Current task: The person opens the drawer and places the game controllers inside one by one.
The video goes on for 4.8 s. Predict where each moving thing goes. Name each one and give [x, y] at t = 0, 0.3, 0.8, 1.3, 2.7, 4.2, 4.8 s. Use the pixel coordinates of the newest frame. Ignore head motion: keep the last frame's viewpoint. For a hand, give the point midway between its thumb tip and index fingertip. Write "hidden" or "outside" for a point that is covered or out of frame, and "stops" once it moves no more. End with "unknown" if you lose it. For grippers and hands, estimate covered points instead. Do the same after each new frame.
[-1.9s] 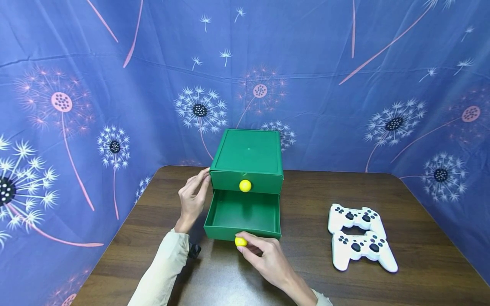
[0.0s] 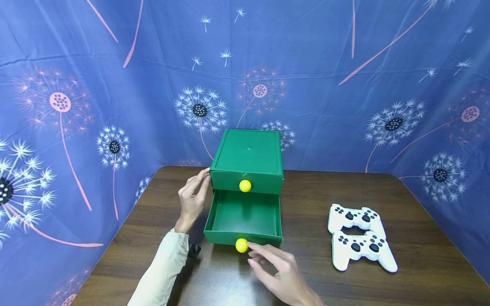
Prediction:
right hand: [252, 255] [268, 253] [306, 237] [343, 228] [393, 223] [384, 222] [384, 222]

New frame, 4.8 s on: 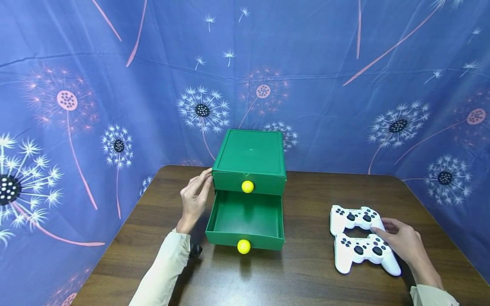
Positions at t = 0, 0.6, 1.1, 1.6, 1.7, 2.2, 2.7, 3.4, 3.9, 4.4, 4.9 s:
white game controller: [358, 218] [358, 218] [358, 218] [358, 217] [358, 217] [359, 215] [364, 208] [351, 204] [334, 206] [305, 207] [283, 207]
right hand: [387, 225] [386, 224] [385, 225] [386, 225] [386, 225] [388, 225] [393, 221] [380, 216] [361, 218] [333, 218] [311, 216]

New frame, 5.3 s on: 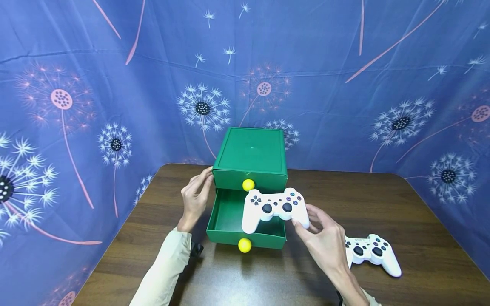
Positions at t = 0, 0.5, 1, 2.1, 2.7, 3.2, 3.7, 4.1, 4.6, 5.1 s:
white game controller: [276, 205] [274, 207] [268, 205] [255, 210] [254, 211] [252, 217] stops
right hand: [306, 215] [304, 218] [300, 216] [281, 218] [279, 221] [279, 221] [274, 237] [253, 255] [247, 255] [247, 253]

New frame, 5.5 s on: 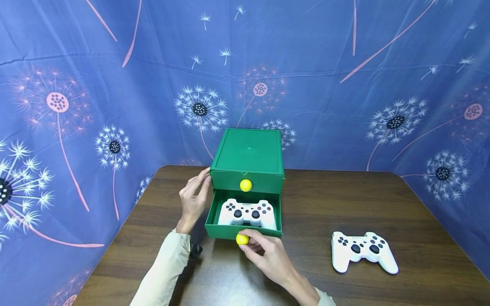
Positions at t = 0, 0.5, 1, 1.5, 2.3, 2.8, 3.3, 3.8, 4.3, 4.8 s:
green drawer with yellow knob: [244, 219] [245, 213] [246, 208] [246, 205] [247, 202] stops
right hand: [243, 244] [245, 233] [246, 223] [247, 216] [247, 209] [248, 207] [248, 205] [247, 205] [252, 205] [253, 219]

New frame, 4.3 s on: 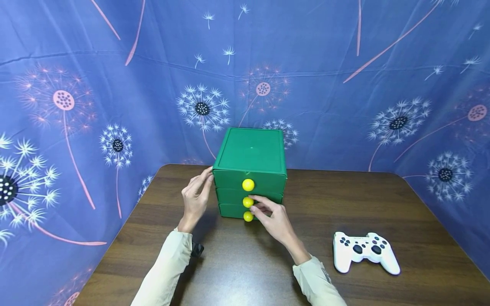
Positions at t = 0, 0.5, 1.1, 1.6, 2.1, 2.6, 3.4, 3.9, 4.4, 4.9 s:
green drawer with yellow knob: [249, 212] [249, 212] [249, 212] [248, 212] [248, 216] [248, 221] [248, 229] [248, 235] stops
right hand: [254, 205] [255, 218] [250, 220] [248, 220] [247, 225] [247, 235] [247, 252] [247, 265] stops

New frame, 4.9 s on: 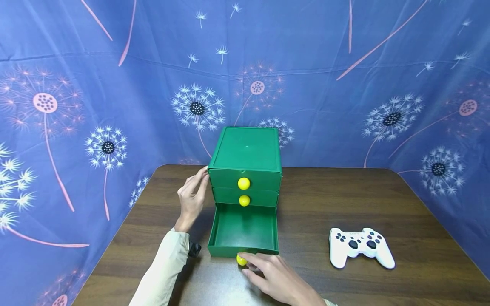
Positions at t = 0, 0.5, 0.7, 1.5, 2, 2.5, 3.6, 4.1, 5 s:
white game controller: [361, 244] [361, 244] [361, 244] [361, 244] [361, 244] [361, 244] [358, 244] [350, 241] [309, 226]
right hand: [244, 267] [266, 257] [284, 248] [362, 241] [385, 243] [391, 250] [387, 251] [381, 251] [338, 236]

